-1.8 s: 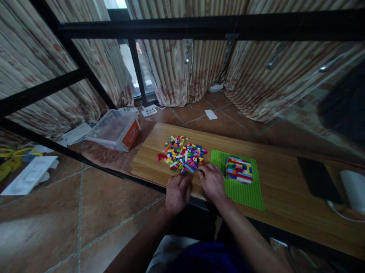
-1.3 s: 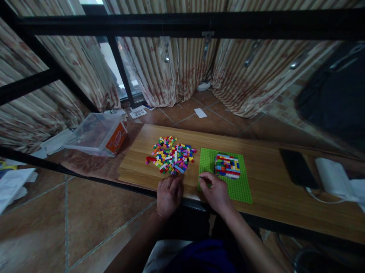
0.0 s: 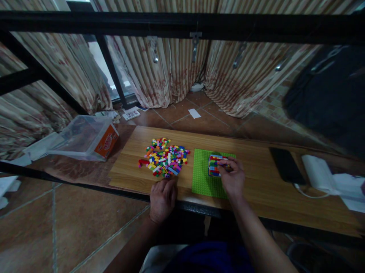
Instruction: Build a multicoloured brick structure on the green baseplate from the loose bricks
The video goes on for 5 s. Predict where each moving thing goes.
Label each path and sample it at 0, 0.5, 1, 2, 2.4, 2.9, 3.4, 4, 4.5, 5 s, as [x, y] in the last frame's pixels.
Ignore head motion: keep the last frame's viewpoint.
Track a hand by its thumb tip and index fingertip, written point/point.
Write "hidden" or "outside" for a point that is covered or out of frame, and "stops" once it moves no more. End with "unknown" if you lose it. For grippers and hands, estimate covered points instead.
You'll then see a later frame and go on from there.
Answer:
small blue brick: hidden hidden hidden [182, 172] [215, 177] [217, 168] hidden hidden hidden hidden
right hand: [221, 165]/[220, 164] [221, 165]/[220, 163] [219, 166]/[219, 164] [184, 174]/[181, 172] [215, 180]/[214, 174] [219, 170]/[217, 167] [220, 170]/[218, 164] [227, 167]/[228, 161] [221, 166]/[229, 159] unknown

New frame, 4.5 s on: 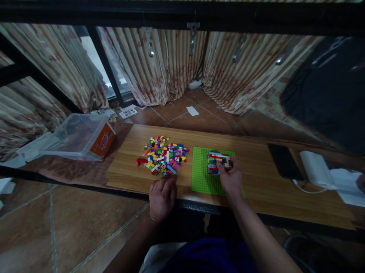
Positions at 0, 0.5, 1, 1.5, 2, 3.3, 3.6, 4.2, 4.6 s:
small light purple brick: hidden hidden hidden [176, 167] [186, 172] [209, 176] [215, 162] [215, 162] hidden
small magenta brick: hidden hidden hidden [174, 166] [184, 171] [187, 188] [187, 186] stops
left hand: [172, 186]/[174, 180] [173, 186]/[175, 181] [173, 187]/[175, 181] [174, 187]/[175, 182] [173, 186]/[175, 180] [189, 188]/[191, 192] [187, 186]/[189, 187] stops

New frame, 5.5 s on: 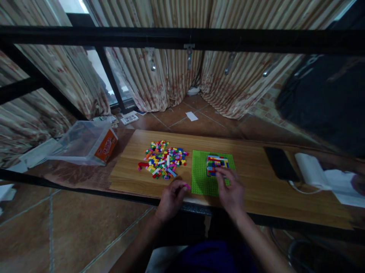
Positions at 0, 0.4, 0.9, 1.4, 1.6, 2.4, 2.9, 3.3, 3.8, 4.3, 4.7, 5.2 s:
small magenta brick: [188, 187] [187, 187] [213, 171] [214, 162] [214, 163] [209, 166] [211, 166] hidden hidden hidden hidden hidden
small yellow brick: hidden hidden hidden [183, 161] [183, 161] [183, 161] [183, 161] [183, 161] [183, 161] [183, 161] [183, 162] [199, 174]
left hand: [187, 187]/[188, 189] [188, 189]/[190, 190] [186, 188]/[189, 186] [186, 189]/[189, 186] [186, 189]/[188, 186] [203, 178]/[210, 167] [205, 179]/[211, 164] [208, 179]/[212, 164] [189, 186]/[196, 179] [185, 187]/[189, 184] stops
right hand: [217, 175]/[214, 170] [191, 193]/[186, 186] [213, 174]/[212, 167] [216, 163]/[213, 164] [215, 164]/[213, 165] [213, 167]/[211, 168] [215, 173]/[212, 165] [213, 173]/[211, 166] [213, 174]/[212, 166] [189, 164]/[184, 162] [186, 162]/[182, 163] [201, 175]/[198, 175]

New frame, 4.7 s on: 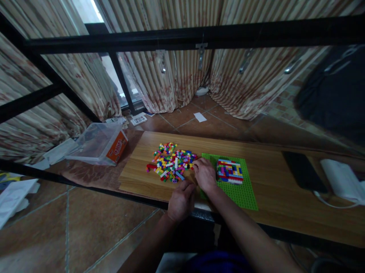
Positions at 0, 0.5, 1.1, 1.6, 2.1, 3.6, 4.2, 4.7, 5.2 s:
small yellow brick: [192, 165] [209, 179] [226, 172] hidden hidden hidden hidden hidden hidden
right hand: [194, 165]/[191, 166] [211, 180]/[208, 180] [228, 173]/[224, 172] [228, 171]/[223, 174] [228, 171]/[224, 175] [228, 169]/[228, 174] [228, 170]/[226, 173] [193, 171]/[190, 166] [189, 169]/[185, 165]

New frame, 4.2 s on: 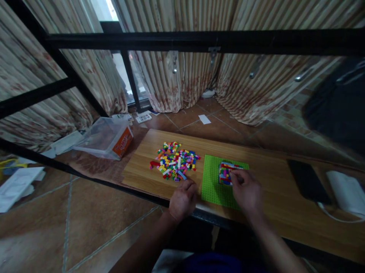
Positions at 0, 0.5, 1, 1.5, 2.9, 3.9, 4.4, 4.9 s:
long white brick: hidden [179, 163] [179, 163] [180, 163] [224, 217] [215, 249] hidden hidden
left hand: [194, 192]/[199, 191] [197, 193]/[199, 191] [197, 195]/[199, 194] [198, 195]/[201, 189] [191, 189]/[198, 185] [190, 192]/[196, 189] [186, 206]/[193, 201] [153, 191]/[160, 186]
right hand: [231, 173]/[229, 175] [195, 171]/[193, 166] [192, 169]/[188, 165] [184, 164]/[176, 164] [228, 224]/[221, 213] [218, 258]/[212, 246] unknown

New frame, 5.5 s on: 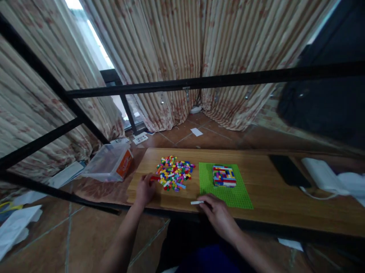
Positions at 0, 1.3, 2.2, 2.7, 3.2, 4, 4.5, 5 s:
long white brick: [197, 202] [229, 182] [229, 182] [224, 182] [221, 181] stops
left hand: [152, 182]/[154, 176] [155, 178]/[151, 173] [215, 184]/[216, 179] [215, 184]/[218, 179] [217, 180]/[219, 180] [215, 182]/[218, 180] [215, 190]/[217, 180] [216, 192]/[216, 180]
right hand: [200, 203]/[196, 205] [236, 182]/[232, 182] [235, 183]/[233, 183] [230, 183]/[229, 183] [227, 182]/[223, 182] [227, 183]/[222, 183] [227, 186]/[221, 183] [233, 184]/[229, 175]

